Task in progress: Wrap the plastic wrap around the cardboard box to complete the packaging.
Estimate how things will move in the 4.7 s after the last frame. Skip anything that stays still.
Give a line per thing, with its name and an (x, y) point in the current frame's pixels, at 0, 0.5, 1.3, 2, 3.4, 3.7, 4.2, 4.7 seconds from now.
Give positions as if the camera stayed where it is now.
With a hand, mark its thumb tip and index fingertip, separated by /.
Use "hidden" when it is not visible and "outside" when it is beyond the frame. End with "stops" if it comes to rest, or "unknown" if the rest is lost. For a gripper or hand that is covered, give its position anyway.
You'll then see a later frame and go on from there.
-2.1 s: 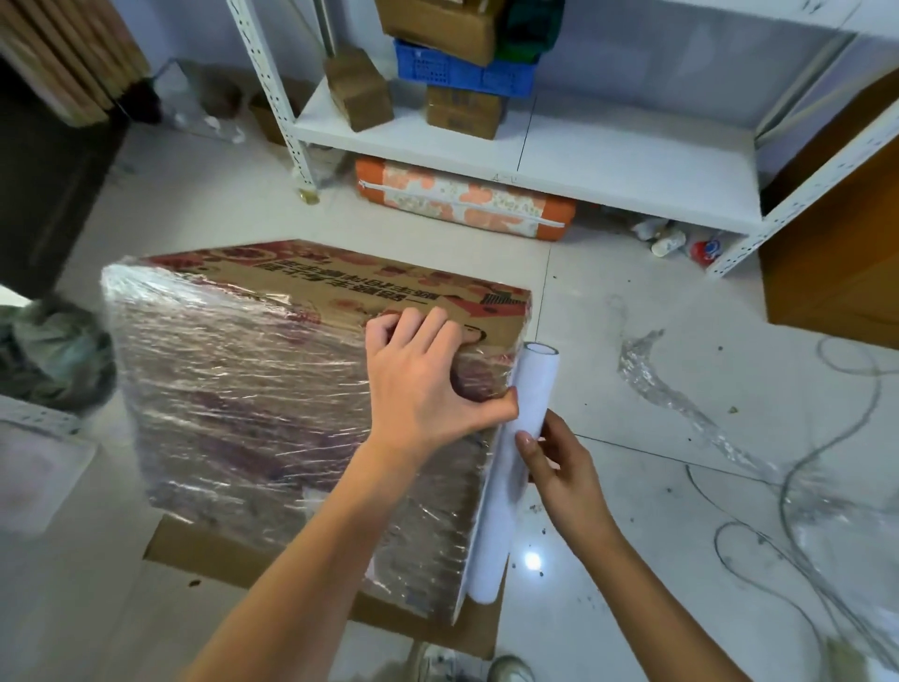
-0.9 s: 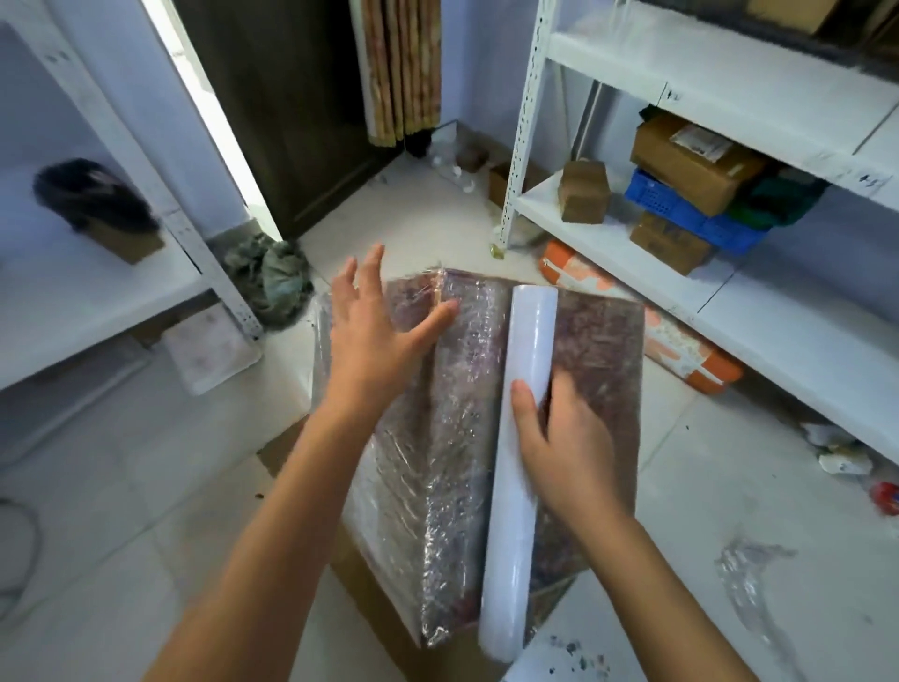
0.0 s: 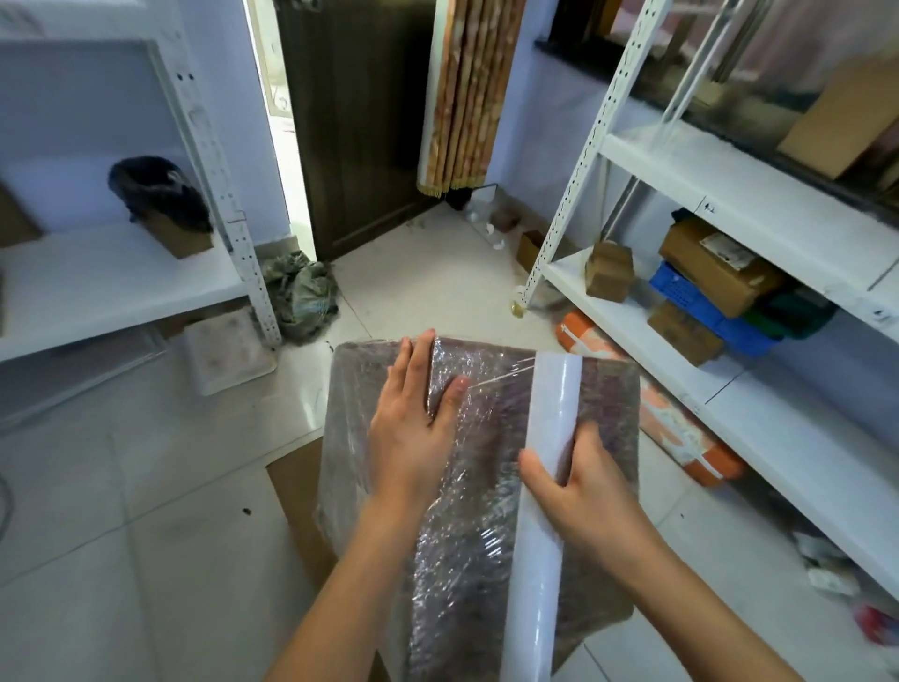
white roll of plastic wrap: (541, 523) (507, 523) (538, 499) (521, 520) (543, 588) (562, 666) (561, 576) (540, 541)
large film-wrapped cardboard box: (478, 503) (461, 501) (516, 497) (487, 532) (474, 550) (475, 570) (470, 563) (475, 553)
left hand: (465, 378)/(432, 322) (419, 386)/(387, 333) (397, 424)/(354, 379) (340, 461)/(290, 426) (340, 480)/(284, 439) (338, 499)/(282, 452) (345, 496)/(292, 452) (343, 501)/(295, 459)
right hand: (518, 448)/(549, 431) (480, 453)/(522, 404) (490, 438)/(527, 391) (469, 441)/(475, 375) (489, 541)/(523, 471) (499, 614)/(524, 499) (504, 520)/(528, 438) (482, 469)/(506, 394)

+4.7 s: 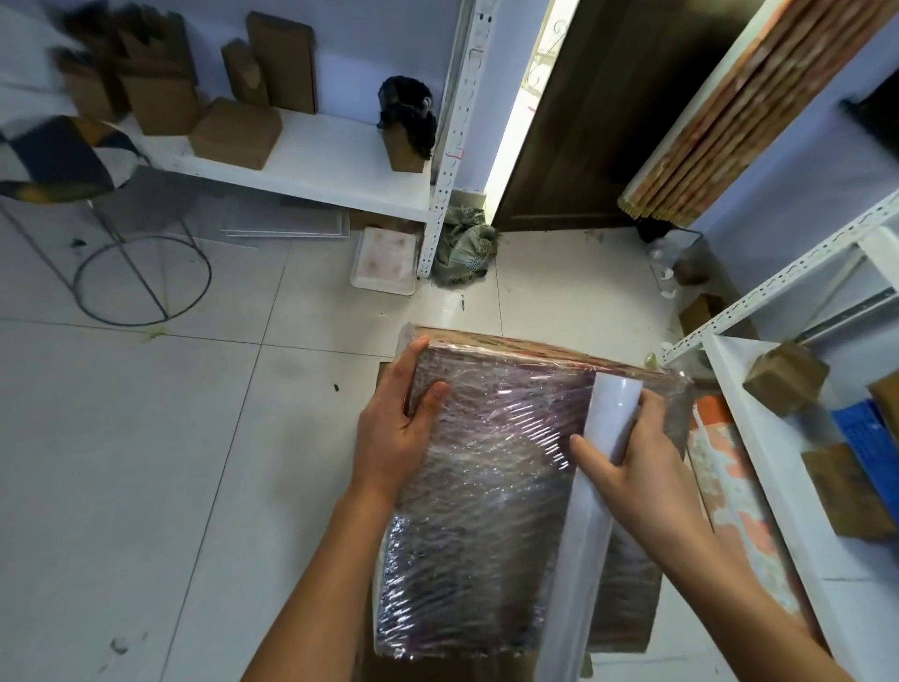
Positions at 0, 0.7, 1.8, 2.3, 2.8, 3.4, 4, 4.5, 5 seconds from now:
white roll of plastic wrap: (586, 532) (578, 531) (581, 511) (579, 518) (610, 520) (646, 553) (674, 564) (710, 588) (716, 572)
large film-wrapped cardboard box: (527, 495) (535, 503) (535, 486) (531, 498) (533, 496) (555, 520) (561, 529) (552, 532) (567, 539)
left hand: (447, 383)/(428, 331) (447, 390)/(413, 333) (499, 551)/(522, 496) (539, 416)/(536, 348) (539, 417)/(539, 348) (542, 440)/(537, 372) (569, 443)/(547, 375) (637, 417)/(613, 395) (647, 416)/(626, 408)
right hand: (568, 437)/(627, 390) (564, 443)/(627, 398) (568, 425)/(618, 378) (565, 428)/(622, 393) (608, 474)/(667, 457) (610, 510)/(660, 489) (637, 512)/(695, 494) (678, 552)/(715, 508) (701, 522)/(706, 480)

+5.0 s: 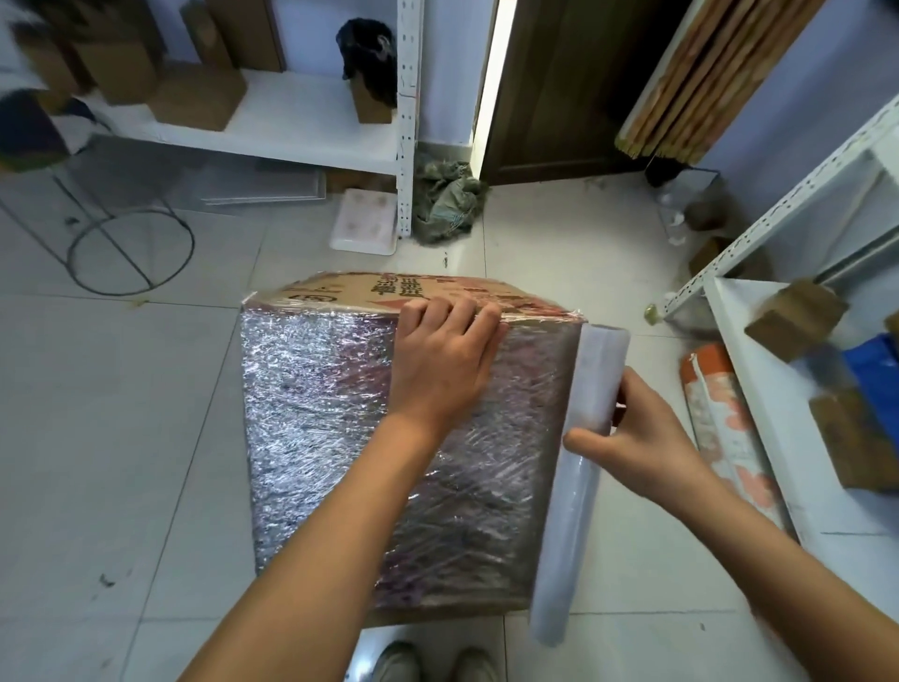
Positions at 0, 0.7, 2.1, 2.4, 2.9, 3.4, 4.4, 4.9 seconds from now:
white roll of plastic wrap: (573, 485) (580, 480) (586, 435) (585, 430) (583, 434) (575, 444) (599, 429) (622, 372)
large film-wrapped cardboard box: (407, 450) (407, 447) (407, 421) (401, 422) (397, 427) (451, 442) (457, 438) (530, 404)
left hand: (499, 317)/(487, 313) (500, 316)/(487, 321) (545, 473)/(559, 404) (535, 546)/(556, 486) (530, 588)/(566, 541) (593, 361)/(535, 289) (594, 360)/(523, 304) (591, 296)/(519, 252)
right hand: (563, 433)/(574, 389) (543, 401)/(581, 391) (585, 347)/(571, 364) (583, 342)/(569, 358) (580, 347)/(563, 367) (578, 361)/(556, 377) (588, 367)/(578, 382) (592, 314)/(602, 331)

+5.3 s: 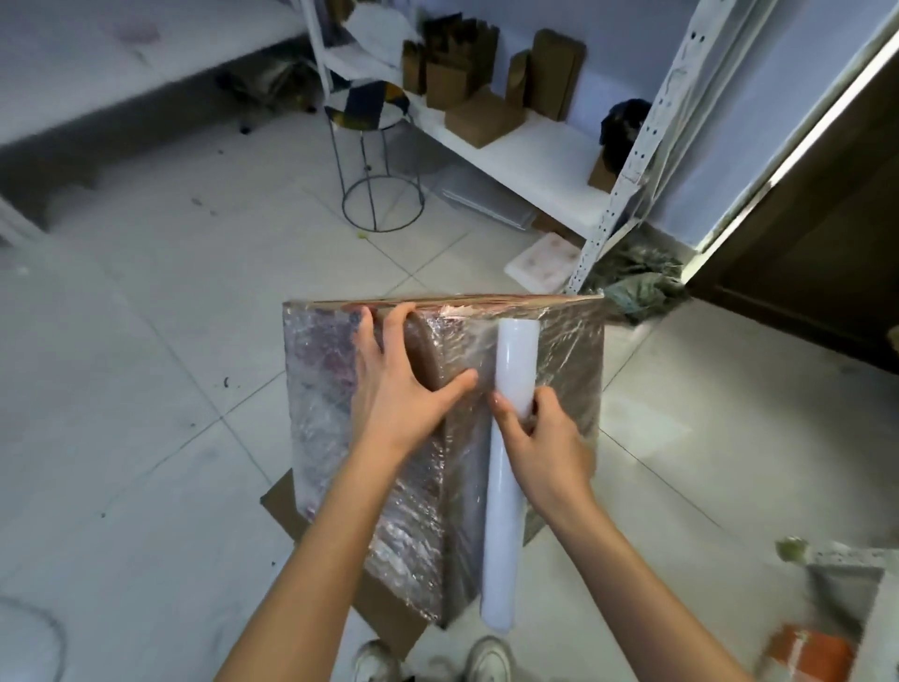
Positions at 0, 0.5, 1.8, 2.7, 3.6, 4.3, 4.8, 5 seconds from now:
white roll of plastic wrap: (506, 474) (389, 486) (289, 529) (298, 518) (310, 515) (323, 511) (328, 503) (327, 496)
large film-wrapped cardboard box: (438, 443) (402, 442) (321, 470) (326, 460) (360, 446) (351, 452) stops
left hand: (472, 370)/(409, 297) (333, 394)/(272, 338) (201, 443)/(187, 435) (197, 414)/(211, 412) (200, 427)/(210, 431) (196, 431)/(204, 438) (194, 439)/(178, 445) (191, 451)/(164, 442)
right hand: (495, 392)/(519, 416) (355, 418)/(394, 417) (243, 487)/(264, 444) (256, 483)/(283, 455) (276, 499)/(301, 470) (285, 494)/(302, 462) (288, 481)/(314, 453) (290, 475)/(315, 452)

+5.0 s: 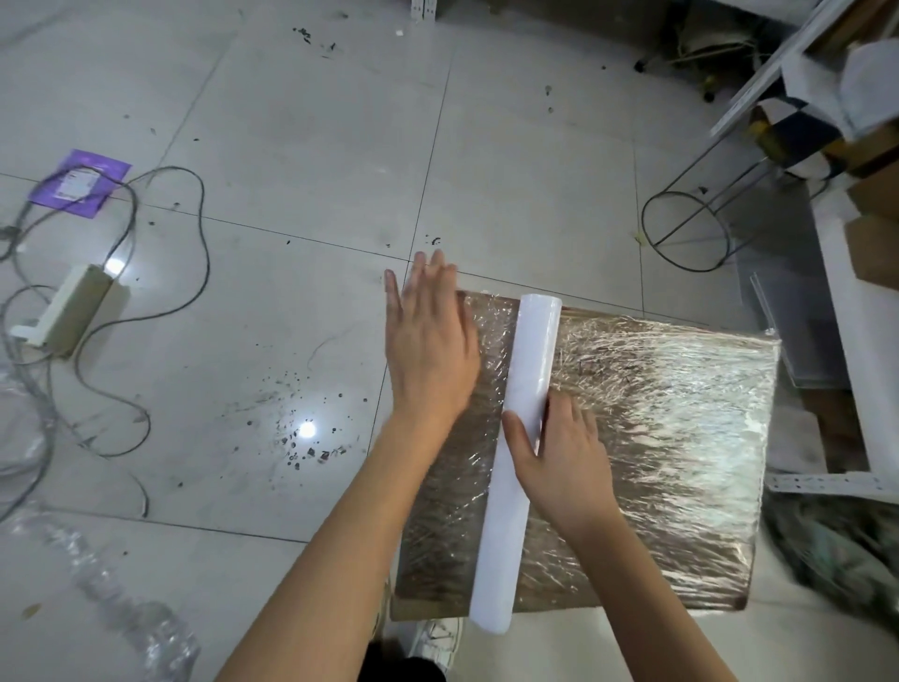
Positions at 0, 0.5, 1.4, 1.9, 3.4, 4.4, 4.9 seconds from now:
white roll of plastic wrap: (513, 463) (523, 456) (561, 469) (580, 454) (668, 502) (678, 506) (707, 508)
large film-wrapped cardboard box: (587, 457) (586, 455) (579, 458) (576, 453) (594, 473) (600, 487) (591, 482)
left hand: (467, 301)/(450, 269) (495, 361)/(478, 308) (500, 373)/(485, 316) (539, 480)/(527, 416) (528, 524)/(514, 461) (648, 496)/(638, 428) (642, 486)/(633, 424)
right hand: (508, 411)/(537, 411) (519, 415)/(554, 376) (529, 460)/(562, 429) (570, 452)/(563, 423) (631, 496)/(660, 481) (649, 510)/(698, 526) (692, 506)/(694, 464)

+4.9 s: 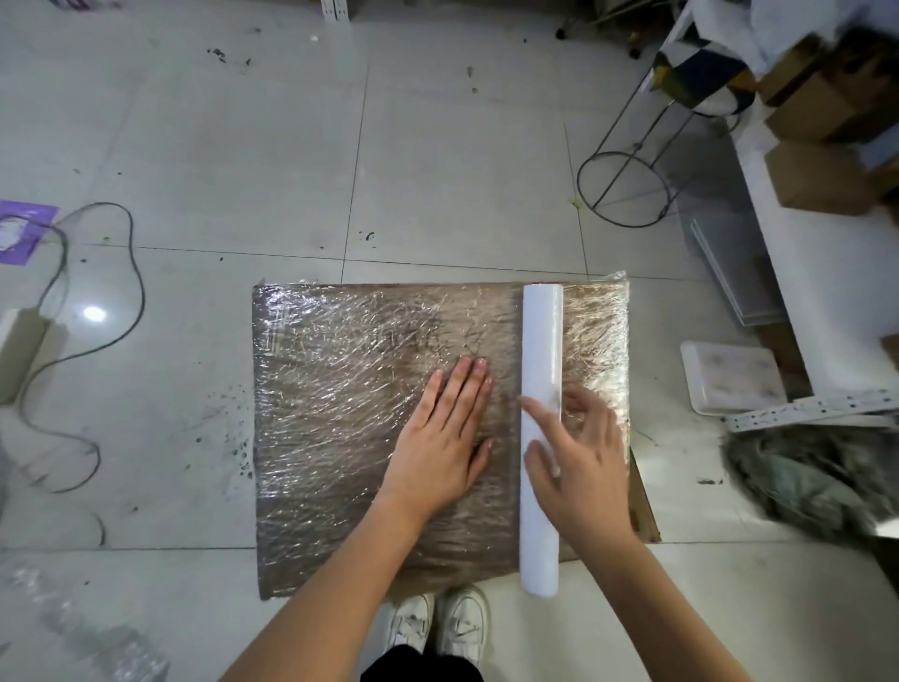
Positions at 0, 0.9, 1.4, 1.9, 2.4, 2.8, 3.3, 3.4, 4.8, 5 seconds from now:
white roll of plastic wrap: (541, 439) (568, 476) (583, 470) (578, 468) (605, 472) (623, 470) (644, 458) (650, 456) (638, 409) (638, 408)
large film-wrapped cardboard box: (441, 433) (438, 458) (436, 455) (438, 470) (433, 477) (426, 477) (436, 471) (443, 474) (431, 406) (423, 403)
left hand: (492, 430)/(480, 371) (523, 377)/(504, 312) (527, 352)/(503, 297) (525, 360)/(508, 309) (520, 372)/(521, 324) (522, 379)/(518, 330) (531, 368)/(530, 312) (534, 373)/(537, 312) (615, 473)/(610, 414) (602, 490)/(595, 433)
right hand: (527, 439)/(527, 399) (543, 402)/(585, 384) (552, 398)/(592, 387) (544, 384)/(582, 379) (592, 419)/(593, 367) (604, 423)/(627, 366) (619, 424)/(660, 369) (633, 423)/(667, 373) (615, 391)/(641, 350) (614, 389)/(636, 352)

